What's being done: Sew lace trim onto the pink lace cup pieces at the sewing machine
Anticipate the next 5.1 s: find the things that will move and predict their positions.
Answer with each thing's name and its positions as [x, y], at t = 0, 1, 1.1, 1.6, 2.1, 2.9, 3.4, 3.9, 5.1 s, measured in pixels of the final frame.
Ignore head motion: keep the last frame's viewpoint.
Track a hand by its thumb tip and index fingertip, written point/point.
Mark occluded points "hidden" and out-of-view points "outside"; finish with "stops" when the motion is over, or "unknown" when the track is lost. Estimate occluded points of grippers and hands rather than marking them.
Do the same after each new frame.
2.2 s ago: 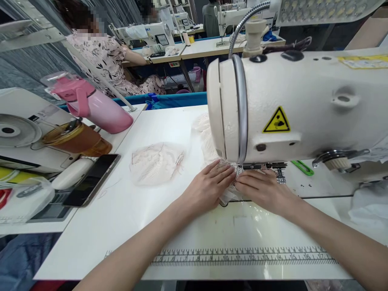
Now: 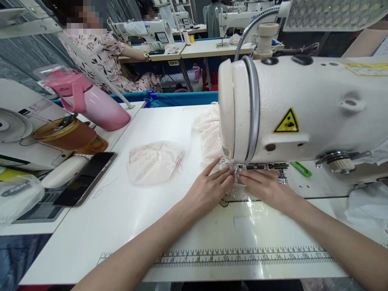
pink lace cup piece: [223, 170] [220, 176] [220, 173] [222, 171] [222, 169] [223, 167] [218, 163] [217, 160] [217, 157]
left hand: [228, 180]/[232, 182] [231, 193]/[225, 200] [232, 196]/[235, 191] [227, 196]/[236, 175] [232, 194]/[238, 174] [239, 194]/[243, 178] [233, 188]/[235, 183] [231, 185]/[235, 178] [234, 186]/[240, 172]

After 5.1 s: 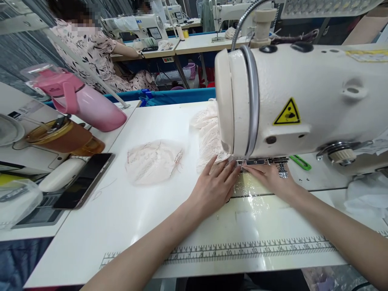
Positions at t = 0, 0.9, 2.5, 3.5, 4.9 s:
pink lace cup piece: [153, 162] [153, 162] [145, 168] [205, 268] [233, 200]
left hand: [234, 182]/[240, 168] [234, 181]/[239, 167] [156, 170]/[160, 175] [217, 197]/[214, 206] [246, 193]/[244, 170]
right hand: [252, 170]/[242, 168] [247, 177]/[241, 169] [253, 173]/[250, 168] [254, 169]/[248, 166] [255, 170]/[241, 166]

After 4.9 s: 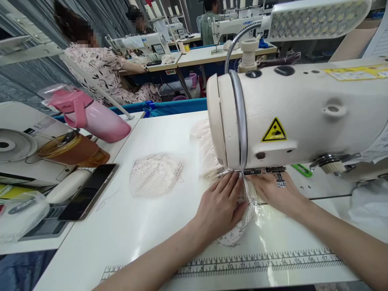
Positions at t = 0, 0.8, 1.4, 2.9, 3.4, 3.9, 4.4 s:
pink lace cup piece: [233, 210] [233, 211] [233, 214] [229, 210] [234, 194] [229, 190] [226, 189]
left hand: [247, 203]/[244, 179] [248, 203]/[244, 179] [248, 218]/[249, 204] [225, 234]/[231, 233] [241, 210]/[238, 209] [235, 202]/[239, 207] [238, 209]/[242, 204]
right hand: [254, 179]/[241, 175] [257, 179]/[241, 174] [261, 193]/[252, 200] [256, 207]/[247, 206] [253, 209]/[250, 209] [252, 199]/[247, 202] [253, 200]/[244, 199]

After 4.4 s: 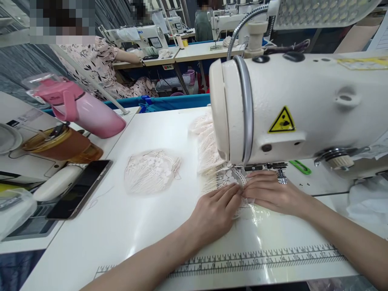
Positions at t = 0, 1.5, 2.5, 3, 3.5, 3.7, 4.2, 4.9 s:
pink lace cup piece: [226, 186] [220, 179] [222, 174] [221, 172] [217, 166] [216, 165] stops
left hand: [237, 206]/[241, 201] [227, 196]/[234, 191] [235, 192]/[242, 177] [233, 192]/[244, 181] [222, 186]/[235, 176] [227, 189]/[236, 177] [231, 192]/[238, 178] [234, 191]/[240, 176]
right hand: [252, 197]/[244, 196] [246, 190]/[239, 194] [257, 176]/[246, 182] [258, 178]/[241, 180] [248, 183]/[239, 185] [248, 184]/[240, 187] [246, 185]/[241, 187] [252, 179]/[247, 177]

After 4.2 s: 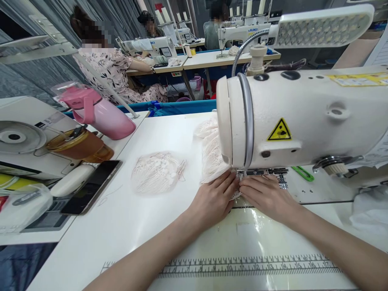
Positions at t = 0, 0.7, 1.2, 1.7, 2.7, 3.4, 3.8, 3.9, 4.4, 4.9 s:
left hand: [232, 195]/[240, 182] [236, 195]/[243, 180] [234, 195]/[243, 183] [228, 190]/[237, 180] [235, 191]/[240, 179] [237, 190]/[242, 177] [234, 191]/[242, 182] [234, 192]/[240, 181] [235, 189]/[238, 178] [237, 188]/[238, 176]
right hand: [248, 190]/[243, 191] [254, 183]/[249, 181] [251, 185]/[246, 181] [252, 188]/[241, 189] [255, 186]/[241, 186] [249, 181]/[241, 178] [250, 186]/[244, 180] [248, 190]/[245, 182] [244, 193]/[240, 180] [244, 190]/[241, 176]

